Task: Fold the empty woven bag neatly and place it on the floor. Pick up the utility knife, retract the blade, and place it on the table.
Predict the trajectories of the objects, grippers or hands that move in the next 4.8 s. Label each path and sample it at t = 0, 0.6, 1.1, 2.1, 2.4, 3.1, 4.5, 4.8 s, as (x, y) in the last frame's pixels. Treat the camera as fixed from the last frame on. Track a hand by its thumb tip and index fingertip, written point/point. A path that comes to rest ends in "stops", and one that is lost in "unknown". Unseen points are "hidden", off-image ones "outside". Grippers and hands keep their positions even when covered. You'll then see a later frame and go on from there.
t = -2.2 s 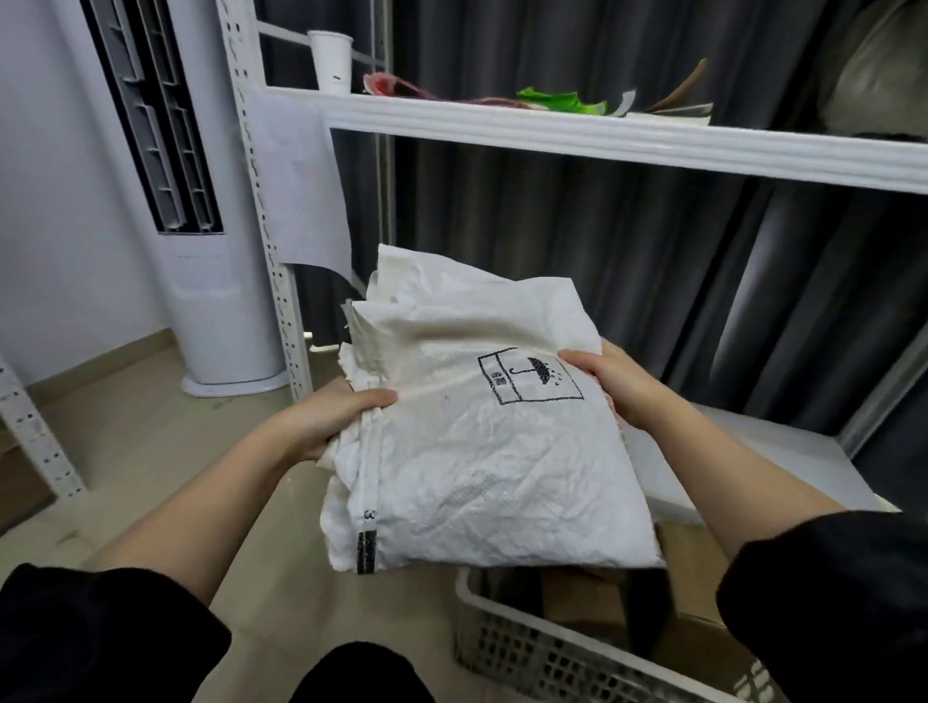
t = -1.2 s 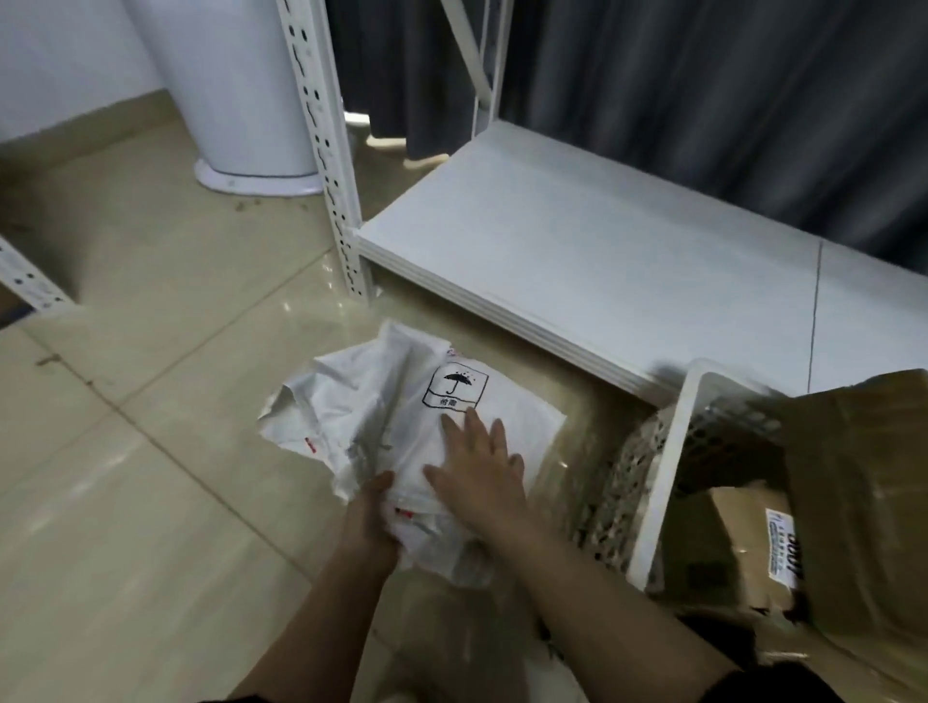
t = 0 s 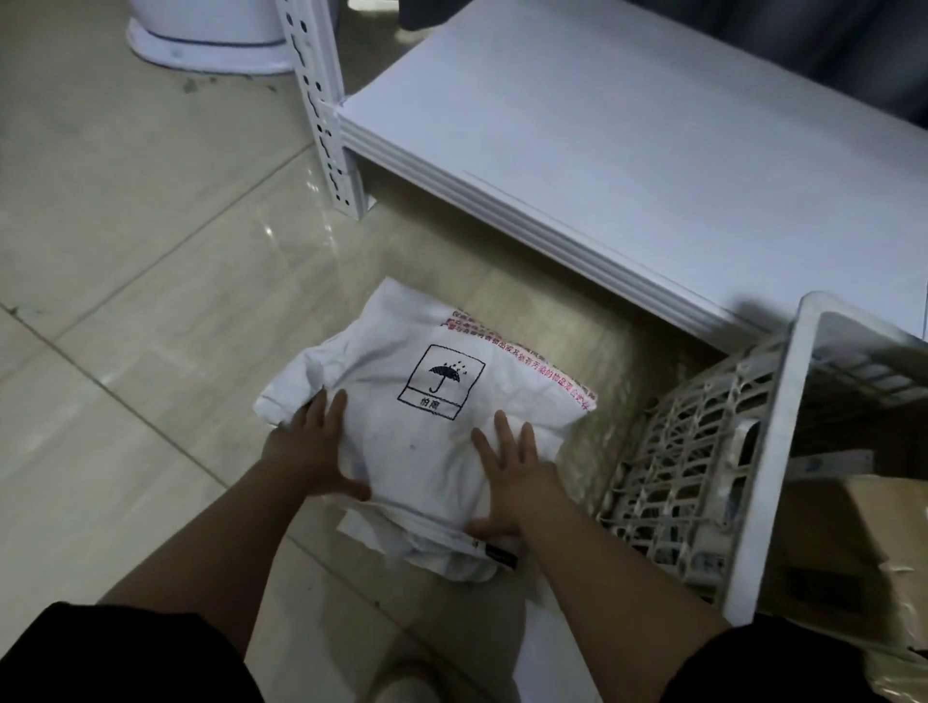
white woven bag: (420, 428) (420, 406) (424, 399) (402, 356) stops
left hand: (375, 491)/(338, 384) (387, 466)/(391, 397) (415, 409)/(410, 385) unknown
right hand: (467, 524)/(477, 423) (488, 474)/(476, 415) (501, 442)/(497, 415) unknown

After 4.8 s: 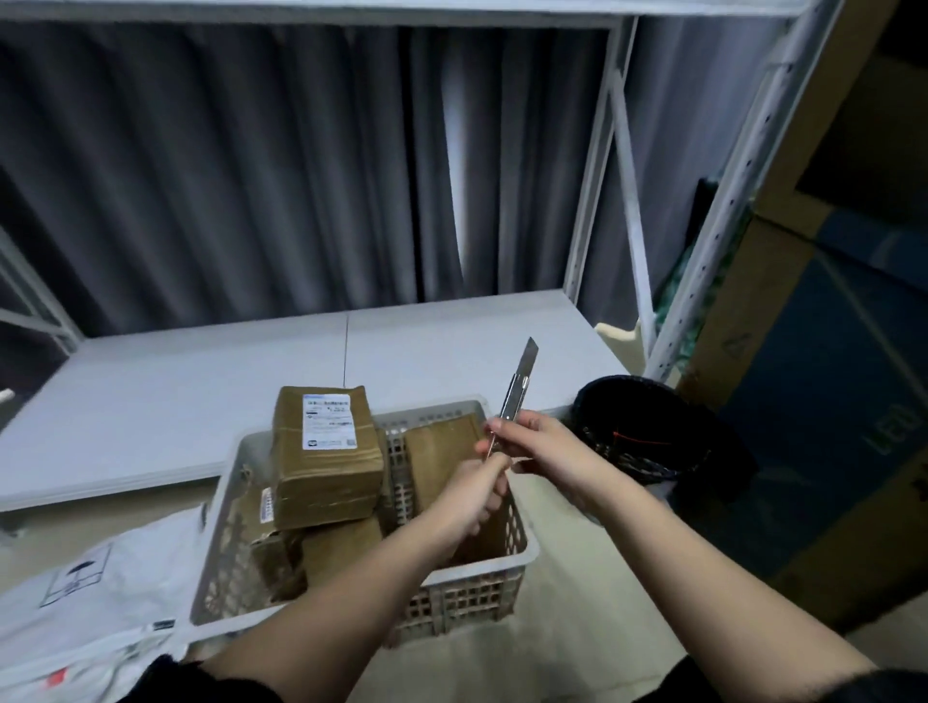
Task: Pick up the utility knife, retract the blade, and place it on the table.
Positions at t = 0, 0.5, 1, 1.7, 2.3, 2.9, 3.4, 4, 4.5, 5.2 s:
silver utility knife: (510, 403) (462, 379) (434, 387) (416, 410) (417, 408) (433, 398) (437, 390) (428, 402) (425, 400) (453, 401)
left hand: (506, 455)/(502, 484) (449, 419)/(455, 454) (408, 414)/(436, 443) (399, 414)/(427, 445) (410, 424)/(433, 426) (421, 437)/(435, 457) (423, 440)/(439, 449) (390, 410)/(393, 410) (381, 403)/(384, 404) (421, 442)/(431, 437)
right hand: (486, 420)/(483, 431) (446, 387)/(429, 404) (425, 384)/(404, 379) (392, 430)/(377, 406) (399, 420)/(385, 398) (404, 415)/(397, 406) (404, 419)/(401, 404) (460, 382)/(468, 386) (493, 380)/(467, 389) (447, 388)/(438, 375)

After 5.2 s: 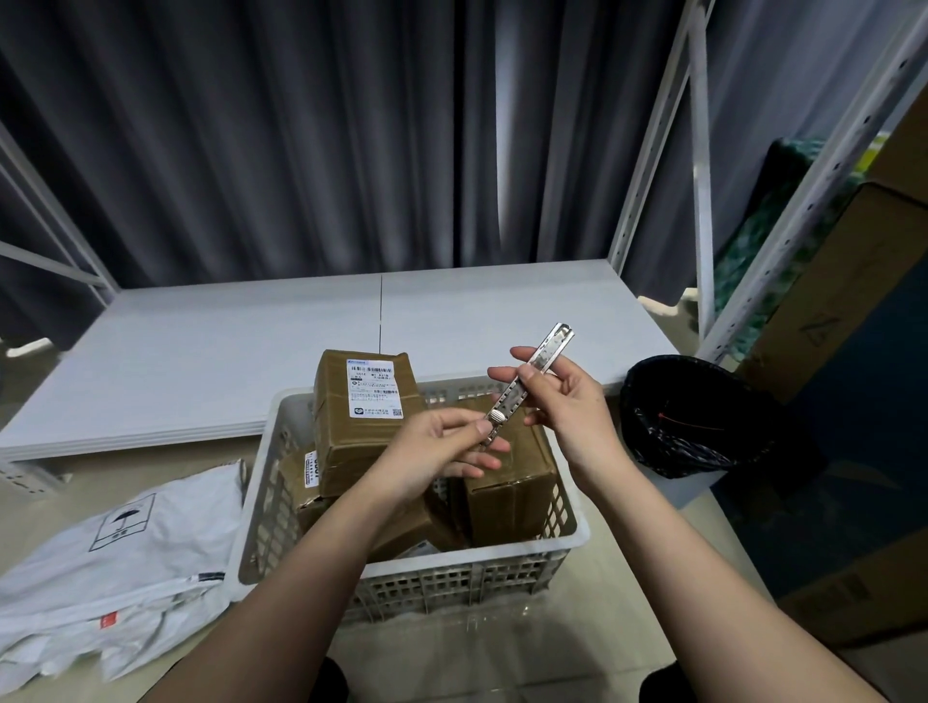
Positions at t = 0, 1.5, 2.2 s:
silver utility knife: (526, 380) (563, 359) (564, 368)
left hand: (491, 423)/(501, 418) (576, 380)/(581, 396) (570, 386)/(563, 370)
right hand: (521, 365)/(510, 351) (563, 366)/(562, 379) (566, 380)/(560, 382)

